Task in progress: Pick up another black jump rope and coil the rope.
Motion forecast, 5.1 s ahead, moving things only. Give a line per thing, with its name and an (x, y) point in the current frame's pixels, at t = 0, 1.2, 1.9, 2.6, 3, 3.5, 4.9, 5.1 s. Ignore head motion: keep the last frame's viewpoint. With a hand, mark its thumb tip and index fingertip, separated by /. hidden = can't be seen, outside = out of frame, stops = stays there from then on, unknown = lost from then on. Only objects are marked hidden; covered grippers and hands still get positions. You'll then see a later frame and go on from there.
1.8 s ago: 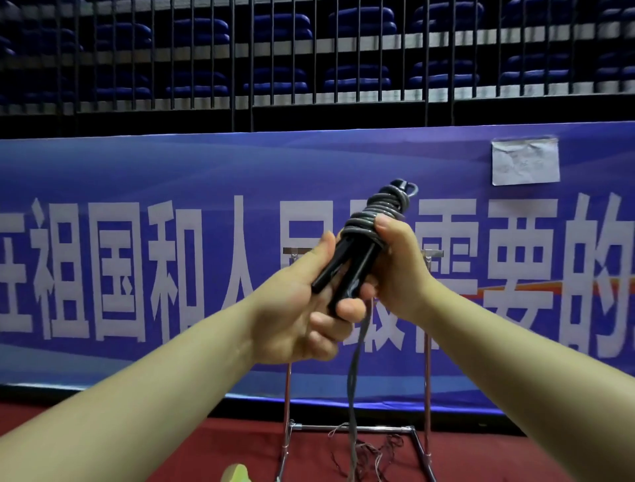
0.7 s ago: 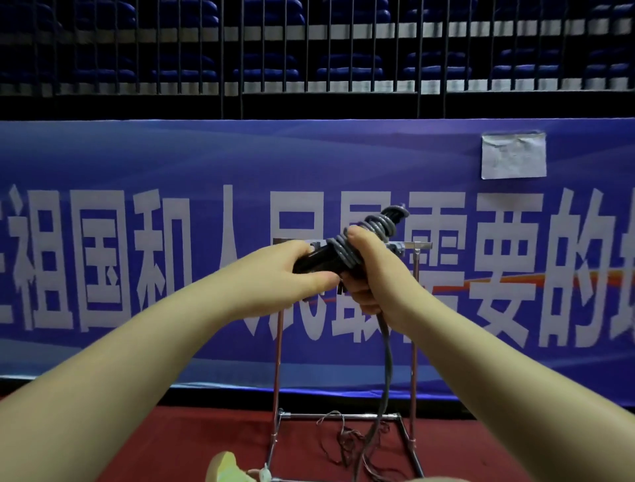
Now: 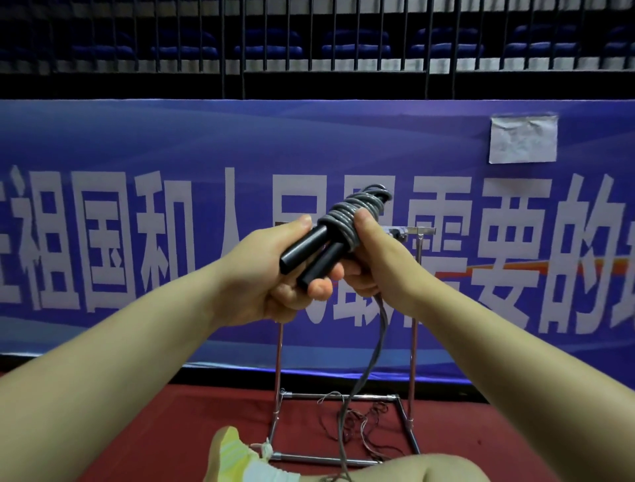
black-handled jump rope with gray cord: (339, 229) (342, 287) (381, 314) (361, 322) (361, 321) (370, 311) (358, 331) (353, 330)
left hand: (313, 215)/(341, 278) (338, 293)/(312, 300) (330, 308)/(381, 357) (337, 331)/(372, 375) (344, 338)/(370, 370) (356, 343)/(349, 336) (331, 337)/(378, 398) (336, 341)/(371, 389)
right hand: (351, 203)/(348, 260) (346, 268)/(337, 324) (386, 307)/(380, 339) (370, 308)/(362, 367) (365, 310)/(354, 368) (378, 296)/(366, 352) (373, 349)/(360, 381) (350, 329)/(338, 365)

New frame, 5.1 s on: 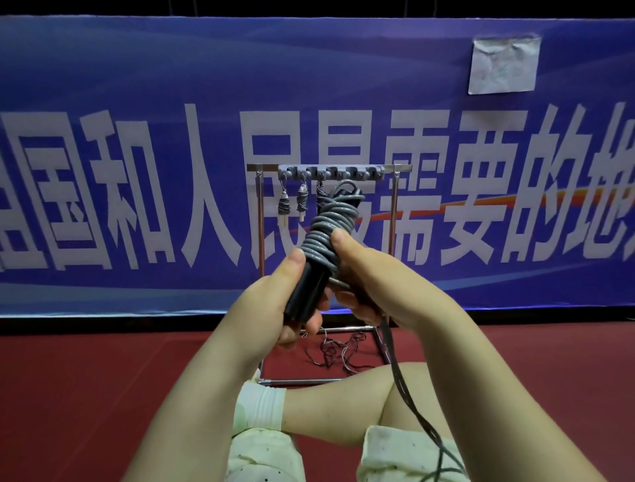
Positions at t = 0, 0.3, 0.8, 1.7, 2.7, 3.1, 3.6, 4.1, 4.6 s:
black-handled jump rope with gray cord: (323, 246) (320, 245) (334, 253) (328, 272) (313, 275) (329, 271) (330, 272) (322, 267) (313, 266)
left hand: (304, 250)/(341, 295) (308, 250)/(323, 300) (328, 282)/(308, 274) (293, 271)/(341, 326) (294, 282)/(297, 314) (322, 303)/(293, 289) (296, 276)/(352, 331) (292, 297)/(333, 323) (312, 292)/(312, 311)
right hand: (322, 250)/(311, 284) (325, 229)/(336, 302) (318, 242)/(316, 286) (333, 265)/(325, 294) (317, 274)/(327, 320) (316, 270)/(316, 303) (337, 276)/(338, 296) (335, 251)/(323, 309) (308, 249)/(307, 308)

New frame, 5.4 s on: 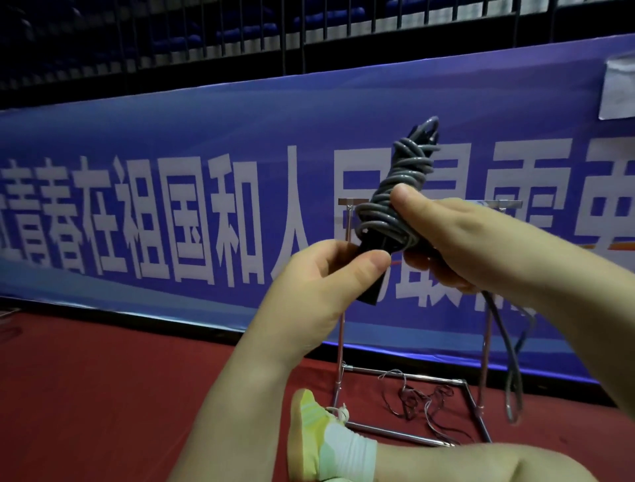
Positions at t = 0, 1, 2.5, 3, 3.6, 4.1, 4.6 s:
black-handled jump rope with gray cord: (392, 209) (399, 236) (431, 281) (414, 289) (401, 278) (402, 307) (376, 308)
left hand: (402, 249)/(384, 255) (351, 230)/(417, 303) (421, 270)/(499, 334) (401, 266)/(442, 336) (423, 301)/(405, 308) (405, 291)/(419, 302) (383, 280)/(402, 305)
right hand: (400, 194)/(395, 260) (392, 225)/(403, 263) (440, 262)/(421, 274) (413, 262)/(440, 303) (410, 263)/(417, 301) (401, 274)/(419, 307) (448, 335)/(411, 303)

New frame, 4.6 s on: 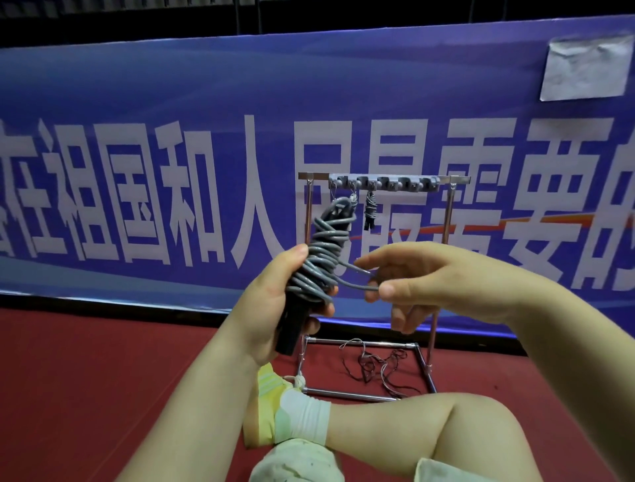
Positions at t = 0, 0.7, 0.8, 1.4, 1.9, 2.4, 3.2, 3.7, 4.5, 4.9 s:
black-handled jump rope with gray cord: (316, 273) (324, 283) (332, 285) (363, 329) (371, 344) (372, 363) (352, 374) (354, 375) (355, 382) (348, 395)
left hand: (322, 245)/(342, 270) (328, 260)/(342, 277) (342, 265)/(352, 269) (391, 322)/(372, 294) (379, 340)/(374, 309) (397, 342)/(390, 314) (352, 317)/(379, 335) (351, 310)/(367, 307) (358, 307)/(385, 301) (367, 315)/(399, 312)
right hand: (381, 295)/(351, 267) (404, 249)/(370, 264) (402, 251)/(370, 262) (399, 301)/(377, 276) (409, 294)/(402, 273) (381, 307)/(384, 295) (370, 318)/(371, 305) (366, 311)/(367, 303) (371, 315)/(372, 301) (374, 322)/(400, 309)

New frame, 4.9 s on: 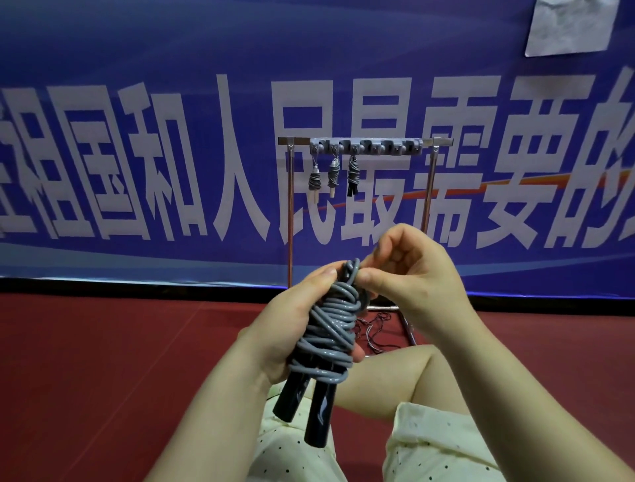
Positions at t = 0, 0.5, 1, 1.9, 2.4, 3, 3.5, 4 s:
black-handled jump rope with gray cord: (325, 343) (326, 342) (329, 331) (333, 304) (367, 232) (379, 170) (371, 169) (373, 170)
left hand: (342, 265)/(375, 262) (336, 268)/(361, 273) (335, 268)/(345, 264) (340, 246)/(349, 243) (379, 201)/(373, 189) (382, 163)/(379, 158) (374, 161)/(373, 160) (367, 170)/(364, 168)
right hand: (351, 274)/(375, 259) (343, 277)/(343, 256) (341, 264)/(343, 268) (353, 227)/(349, 243) (391, 164)/(387, 173) (393, 132)/(390, 137) (378, 142)/(379, 144) (381, 150)/(377, 151)

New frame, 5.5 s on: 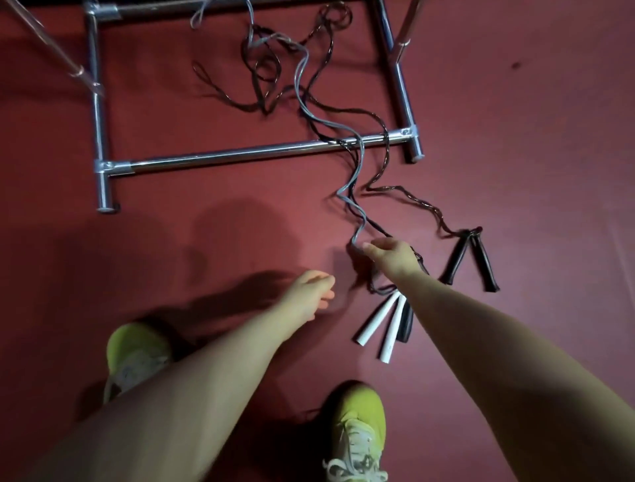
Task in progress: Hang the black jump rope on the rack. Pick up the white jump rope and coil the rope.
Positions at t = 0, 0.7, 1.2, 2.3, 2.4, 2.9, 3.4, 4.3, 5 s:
white-handled jump rope with gray cord: (382, 298) (329, 233) (203, 229) (214, 359) (231, 334) (151, 268) (237, 340) (175, 280) (165, 262)
left hand: (332, 275)/(333, 274) (261, 237)/(268, 219) outside unknown
right hand: (362, 247)/(367, 249) (318, 181)/(312, 194) unknown

